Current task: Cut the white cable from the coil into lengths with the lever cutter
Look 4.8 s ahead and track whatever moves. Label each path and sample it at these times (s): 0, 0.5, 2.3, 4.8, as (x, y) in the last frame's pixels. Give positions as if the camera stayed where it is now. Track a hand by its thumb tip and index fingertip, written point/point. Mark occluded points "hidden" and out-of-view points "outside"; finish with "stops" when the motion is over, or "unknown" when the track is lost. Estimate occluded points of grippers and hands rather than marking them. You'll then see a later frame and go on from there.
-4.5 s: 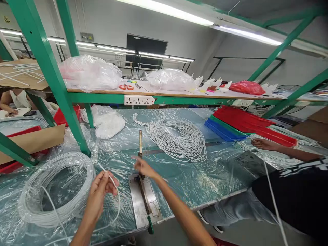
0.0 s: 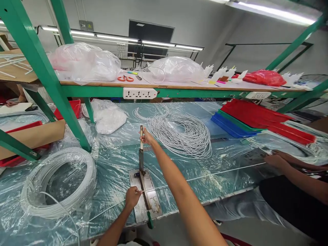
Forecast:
cutter lever with wooden handle: (141, 148) (156, 182) (140, 148) (141, 148)
white cable strand: (142, 191) (142, 191) (90, 189) (110, 219)
left hand: (141, 191)/(139, 195) (140, 191)/(139, 195) (89, 180)/(95, 185) unknown
right hand: (145, 127)/(138, 133) (166, 191)/(162, 187) (128, 154)/(131, 141) outside/(79, 240)

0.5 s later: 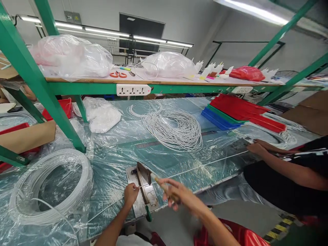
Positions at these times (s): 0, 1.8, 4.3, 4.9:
cutter lever with wooden handle: (153, 178) (136, 145) stops
white cable strand: (139, 187) (86, 191) (109, 218) (95, 210)
left hand: (138, 187)/(137, 191) (85, 182)/(91, 186) unknown
right hand: (163, 185)/(159, 181) (124, 152)/(127, 139) outside/(78, 243) (88, 206)/(80, 221)

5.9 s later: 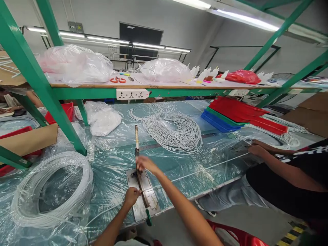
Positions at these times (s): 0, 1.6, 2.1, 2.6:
cutter lever with wooden handle: (137, 148) (154, 197) (154, 198) (153, 186)
white cable strand: (140, 191) (141, 189) (140, 192) (134, 189)

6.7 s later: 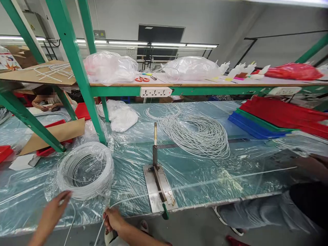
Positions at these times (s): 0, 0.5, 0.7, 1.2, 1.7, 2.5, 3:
cutter lever with wooden handle: (155, 145) (155, 145) (155, 145) (155, 144) (166, 160) (171, 194) (173, 189)
white cable strand: (112, 206) (156, 189) (156, 184) (155, 184) (156, 184) (156, 184) (150, 179)
left hand: (85, 187)/(86, 190) (159, 190)/(159, 193) (158, 182)/(157, 189) (155, 183)/(155, 187) (155, 183)/(154, 187) (156, 183)/(155, 188) (154, 177)/(154, 183)

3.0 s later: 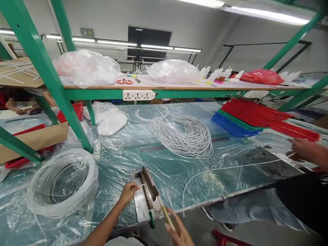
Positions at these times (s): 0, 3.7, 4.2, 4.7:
cutter lever with wooden handle: (158, 196) (141, 149) stops
white cable strand: (135, 187) (98, 217) (143, 195) (144, 196)
left hand: (139, 185)/(140, 192) (100, 198)/(103, 193) (143, 194)/(143, 199) (143, 195)/(144, 198)
right hand: (168, 222)/(165, 213) (89, 214)/(86, 233) (113, 224)/(116, 226) (145, 130)/(140, 134)

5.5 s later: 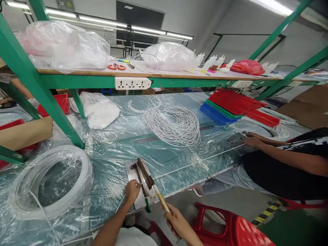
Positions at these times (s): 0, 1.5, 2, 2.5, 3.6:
cutter lever with wooden handle: (154, 185) (153, 174) (137, 141) stops
white cable strand: (141, 184) hidden (127, 192) (134, 179) hidden
right hand: (161, 210)/(159, 208) (171, 186)/(161, 186) (133, 127)/(134, 124) (130, 229)/(122, 238) unknown

